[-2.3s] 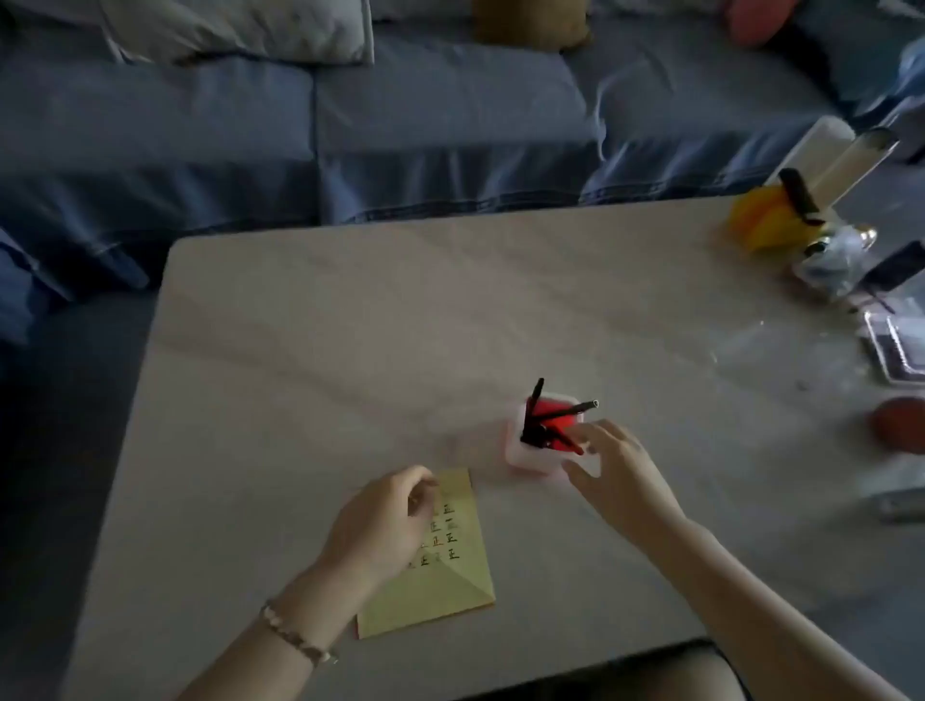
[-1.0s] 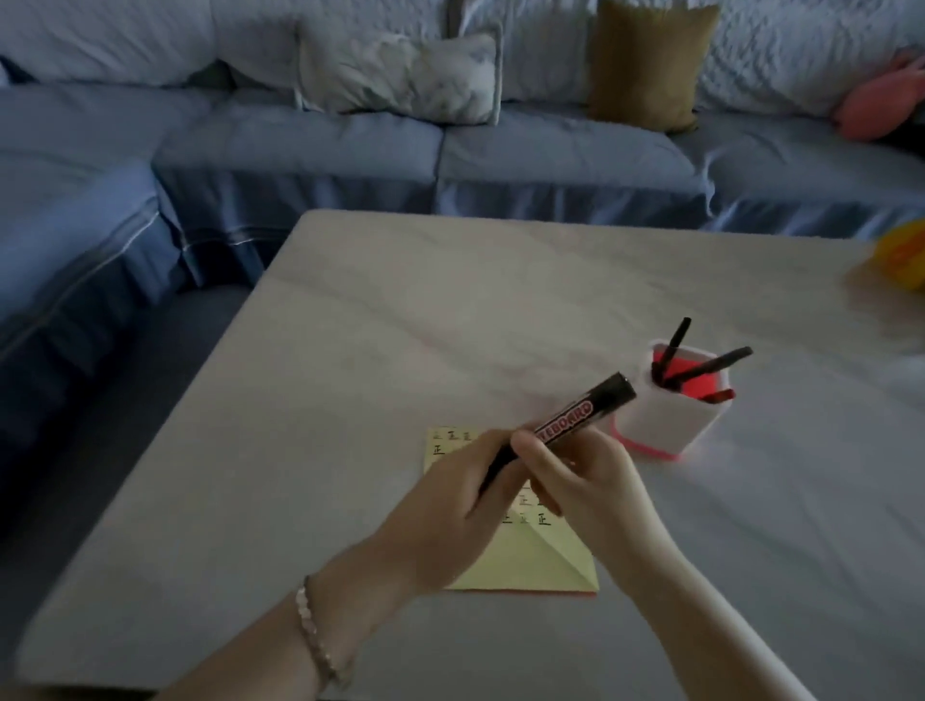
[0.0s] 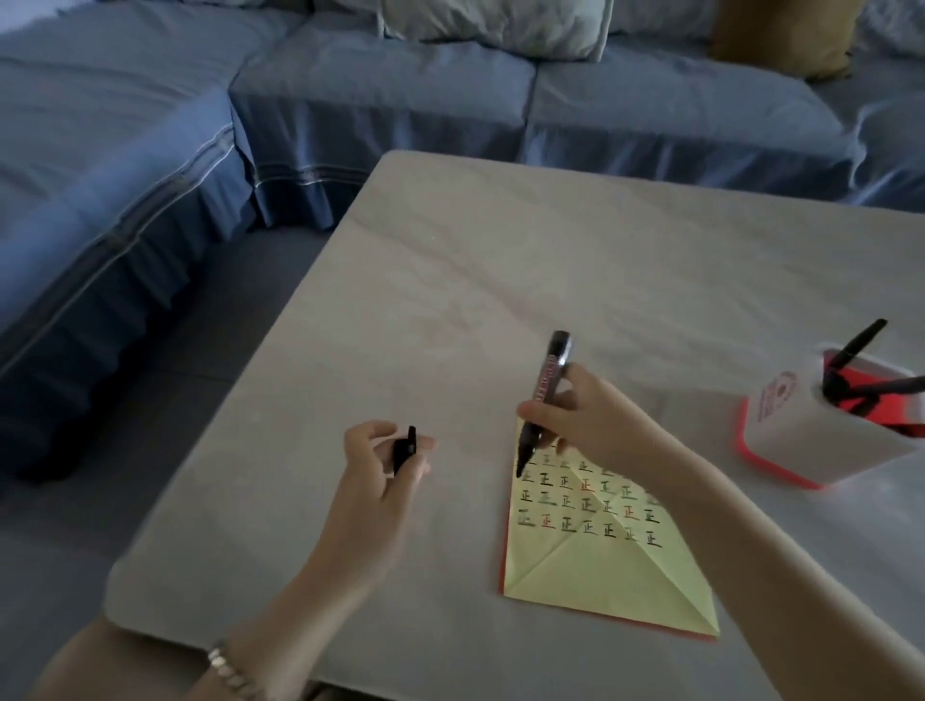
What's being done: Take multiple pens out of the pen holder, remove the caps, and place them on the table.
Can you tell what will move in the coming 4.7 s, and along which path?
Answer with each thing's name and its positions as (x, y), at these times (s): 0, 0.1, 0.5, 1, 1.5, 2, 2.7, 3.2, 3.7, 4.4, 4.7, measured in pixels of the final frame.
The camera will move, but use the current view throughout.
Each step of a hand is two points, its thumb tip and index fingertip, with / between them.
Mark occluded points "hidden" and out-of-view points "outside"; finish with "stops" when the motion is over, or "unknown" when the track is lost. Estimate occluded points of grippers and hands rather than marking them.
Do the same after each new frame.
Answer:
thick whiteboard marker: (543, 397) (501, 388) (453, 400) (462, 388) stops
wide black marker cap: (405, 451) (387, 445) (425, 418) (429, 430) stops
thin black marker: hidden hidden hidden hidden (911, 394) (857, 391) (730, 445) (586, 364) (553, 366) stops
slim black marker cap: hidden hidden hidden hidden hidden (666, 425) (613, 465) (451, 426) (493, 375) (495, 390) (496, 397)
thin black marker: hidden hidden hidden hidden hidden hidden hidden hidden hidden (856, 389) (895, 383)
left hand: (420, 446)/(403, 429) (406, 442)/(392, 432) (424, 407)/(421, 395) (542, 412)/(537, 395) (605, 428)/(608, 438) (666, 443)/(673, 414) (639, 457)/(646, 494) (458, 424)/(465, 416) (501, 365)/(494, 353) (579, 392)/(581, 375) (604, 409)/(611, 394)
right hand: (508, 405)/(527, 393) (478, 398)/(500, 385) (442, 401)/(471, 415) (693, 394)/(680, 374) (838, 394)/(842, 385) (784, 350)/(781, 354) (620, 439)/(623, 468) (551, 370)/(560, 351) (531, 392)/(537, 380) (820, 377)/(835, 383) (879, 364)/(868, 355)

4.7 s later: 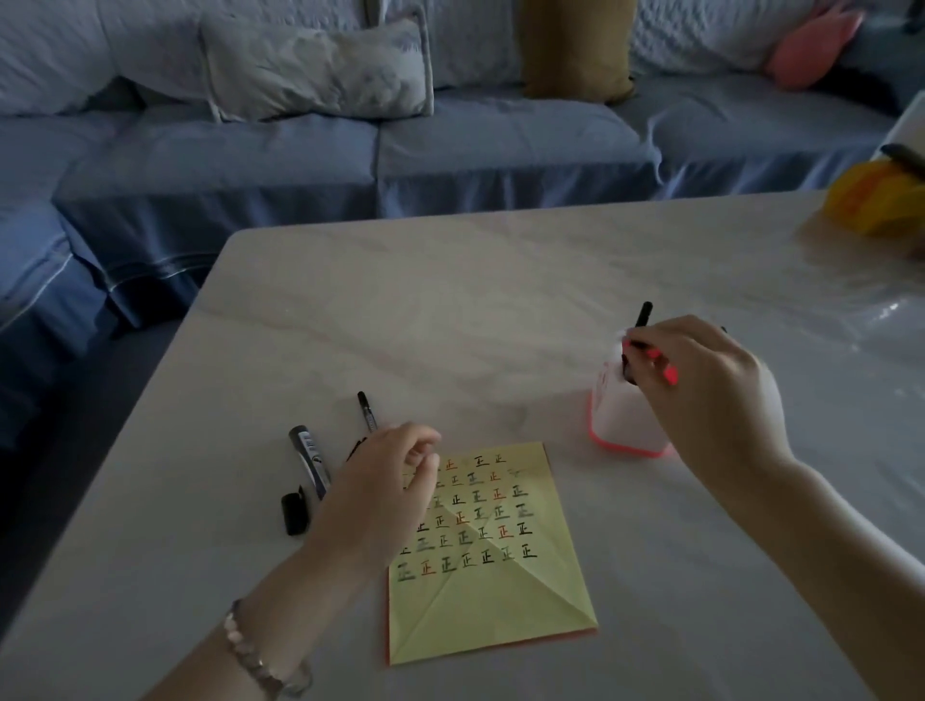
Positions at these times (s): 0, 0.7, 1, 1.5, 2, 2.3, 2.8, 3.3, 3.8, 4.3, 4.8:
thin black marker: (633, 361) (458, 459) (458, 454) (416, 412) (407, 422) stops
slim black marker cap: hidden (430, 497) (436, 500) (341, 503) (394, 432) (417, 434) (411, 440) (405, 448) stops
thin red marker: (680, 386) (680, 386) (680, 386) (680, 386) (680, 386) (680, 386) (687, 385) (525, 440) (507, 463) (517, 462) (474, 423)
red marker cap: hidden hidden hidden hidden hidden hidden hidden (473, 469) (433, 481) (398, 492) (367, 502)
left hand: (438, 444)/(447, 427) (460, 478)/(474, 493) (465, 471)/(486, 500) (351, 499)/(355, 482) (401, 422)/(396, 408) (427, 422)/(420, 416) (445, 448)/(446, 437) (500, 463)/(509, 446) (476, 495)/(477, 520) (484, 501)/(487, 521) (387, 489)/(385, 475)
right hand: (635, 344)/(630, 338) (461, 466)/(451, 468) (466, 462)/(455, 472) (433, 399)/(431, 410) (444, 423)/(452, 418) (584, 411)/(583, 401) (665, 373)/(663, 374) (546, 404)/(536, 411) (481, 475)/(471, 479) (494, 474)/(479, 483) (455, 408)/(469, 420)

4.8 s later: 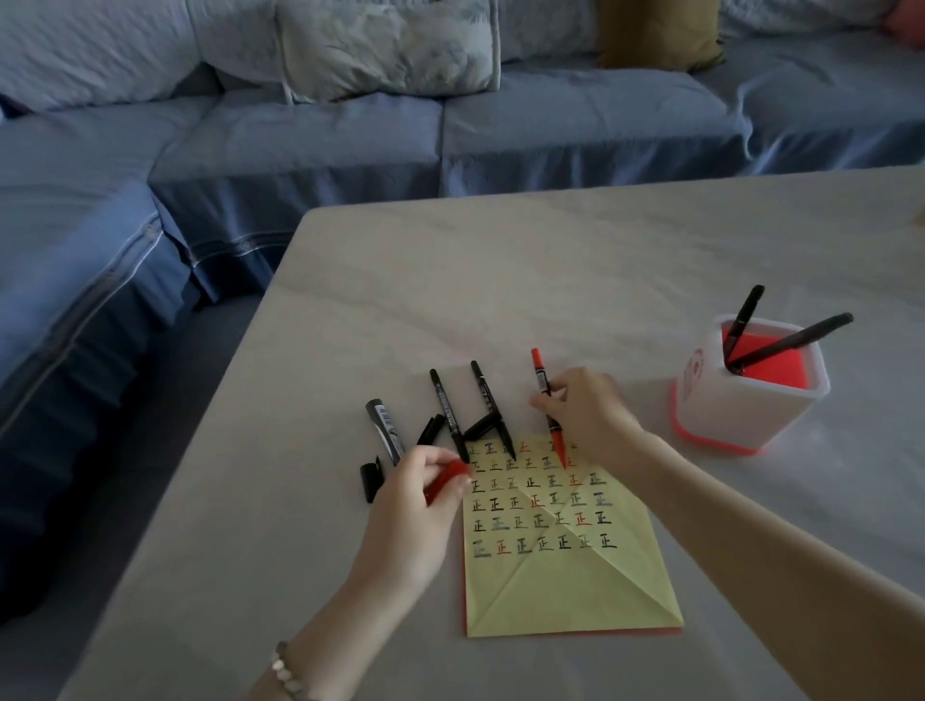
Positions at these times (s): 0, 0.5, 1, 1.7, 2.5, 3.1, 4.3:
red marker cap: (447, 478) (529, 406) (523, 417) stops
thin black marker: hidden hidden (748, 362) (639, 434) (622, 473) (587, 407) (603, 409)
slim black marker cap: hidden hidden hidden (577, 468) (551, 514) (486, 490) (577, 420)
left hand: (466, 467)/(463, 453) (536, 399)/(530, 386) (534, 419)/(524, 401) (596, 473)/(601, 483) (587, 501)/(598, 503) (500, 484)/(502, 478) (572, 437)/(577, 425)
right hand: (530, 391)/(542, 405) (598, 424)/(605, 415) (727, 361)/(726, 348) (632, 422)/(639, 415) (586, 488)/(572, 487) (577, 406)/(590, 412) (758, 317)/(760, 309)

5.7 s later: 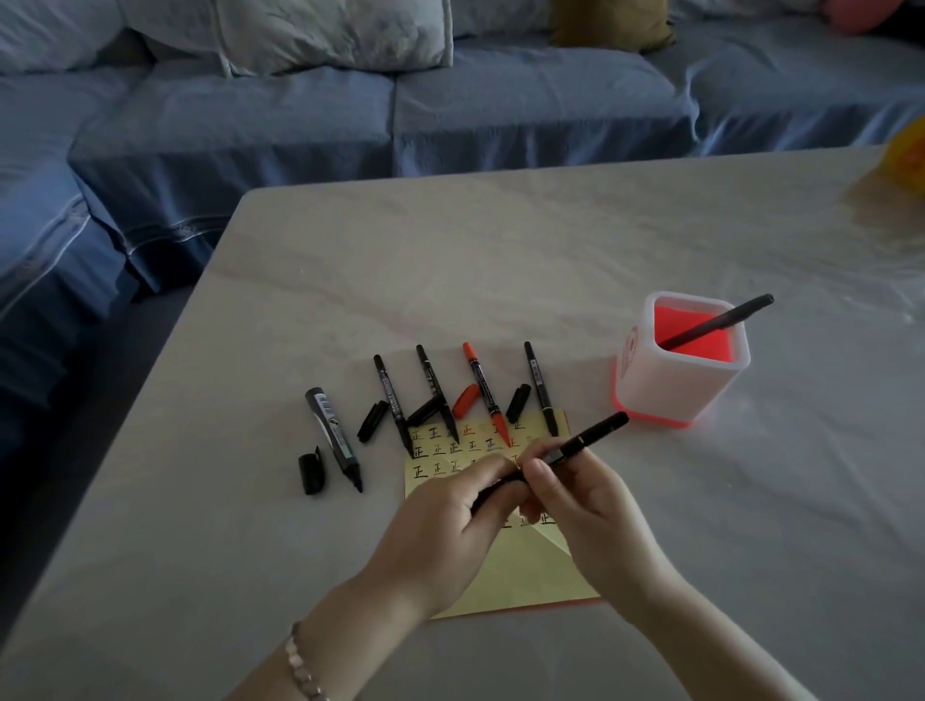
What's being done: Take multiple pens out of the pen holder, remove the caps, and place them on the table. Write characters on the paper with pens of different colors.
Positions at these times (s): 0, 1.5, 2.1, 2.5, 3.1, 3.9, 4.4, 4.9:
thin black marker: (561, 452) (619, 426) stops
slim black marker cap: (491, 493) (598, 452) stops
long gray pen: (717, 322) (721, 325) (630, 442) (546, 525) (502, 556) (525, 580) (490, 640) (508, 632)
left hand: (532, 477)/(549, 483) (598, 446)/(590, 437) (558, 469)/(550, 413) (516, 554)/(521, 540) (492, 588)/(499, 574) (282, 548)/(280, 534) (438, 614)/(413, 551) (449, 619)/(447, 588)
right hand: (520, 461)/(514, 471) (728, 303)/(740, 309) (631, 435)/(621, 437) (503, 494)/(522, 537) (487, 546)/(479, 548) (507, 525)/(494, 552) (486, 617)/(481, 571) (505, 595)/(495, 561)

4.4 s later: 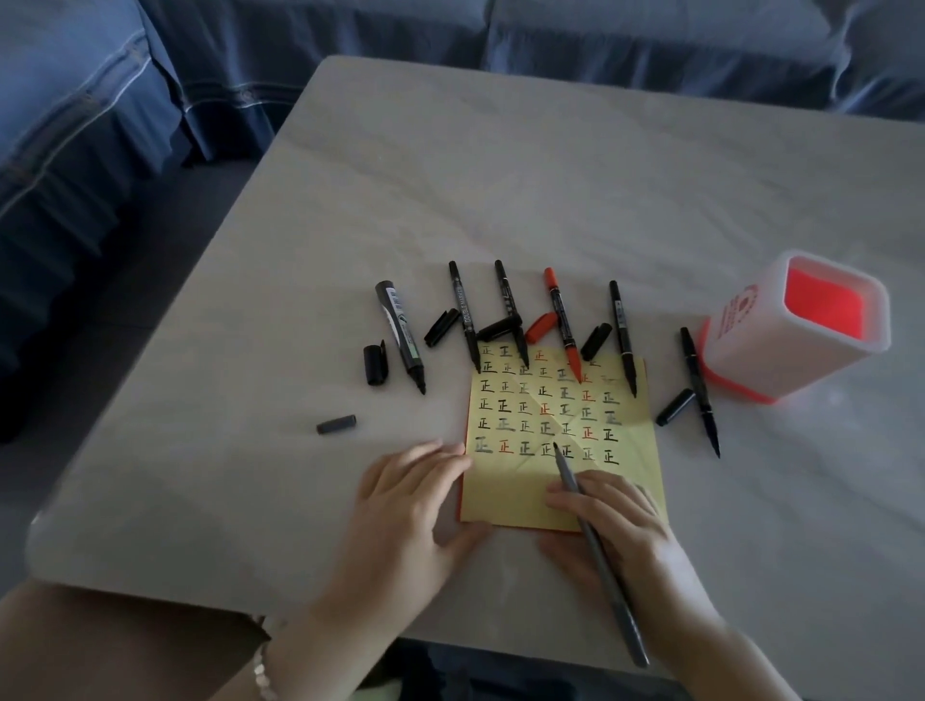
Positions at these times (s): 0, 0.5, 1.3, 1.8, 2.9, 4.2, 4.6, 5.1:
long gray pen: (600, 555) (621, 549) (599, 474) (585, 475) (587, 476) (409, 370) (368, 401) (368, 400)
left hand: (493, 522)/(470, 460) (501, 529)/(497, 501) (493, 538)/(506, 501) (491, 538)/(509, 497) (491, 536)/(506, 500) (317, 455)/(294, 418) stops
right hand: (544, 535)/(541, 492) (572, 519)/(557, 486) (533, 431)/(536, 477) (519, 432)/(522, 475) (518, 441)/(527, 486) (390, 396)/(411, 403) (364, 395)/(399, 400) (404, 352)/(415, 352)

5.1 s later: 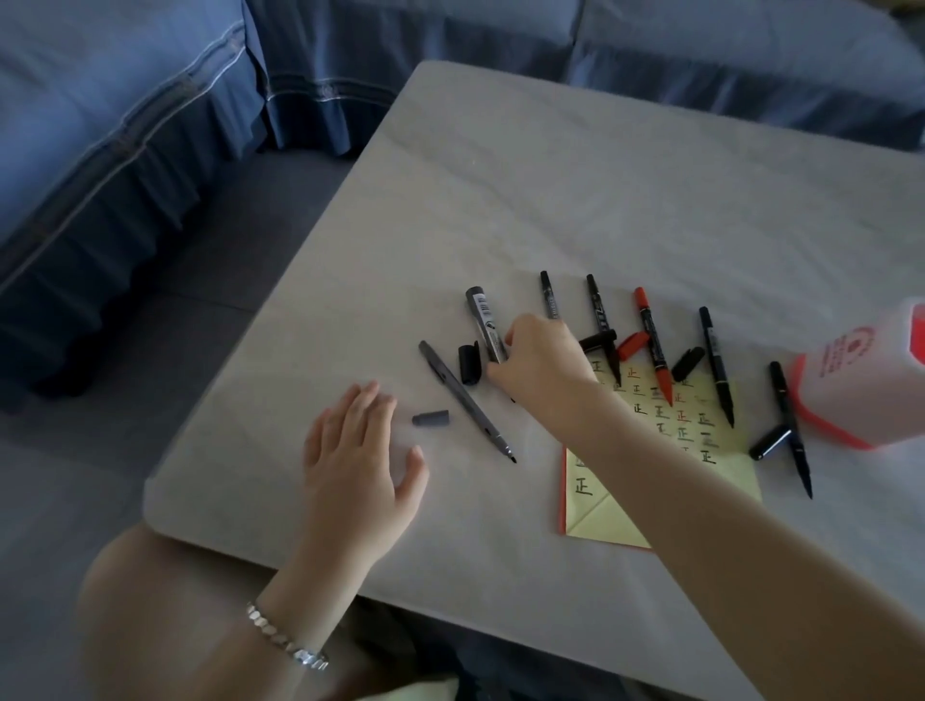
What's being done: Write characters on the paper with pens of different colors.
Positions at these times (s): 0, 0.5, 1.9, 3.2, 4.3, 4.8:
thick whiteboard marker: (490, 337) (784, 441) (708, 491) (706, 491) (765, 404) (511, 362)
left hand: (408, 445)/(386, 410) (499, 470)/(490, 420) (605, 513)/(578, 465) (603, 512)/(576, 465) (508, 468)/(465, 407) (481, 477)/(439, 420)
right hand: (499, 355)/(509, 357) (700, 445)/(704, 452) (649, 455)/(656, 492) (641, 461)/(662, 497) (698, 396)/(686, 413) (493, 376)/(535, 383)

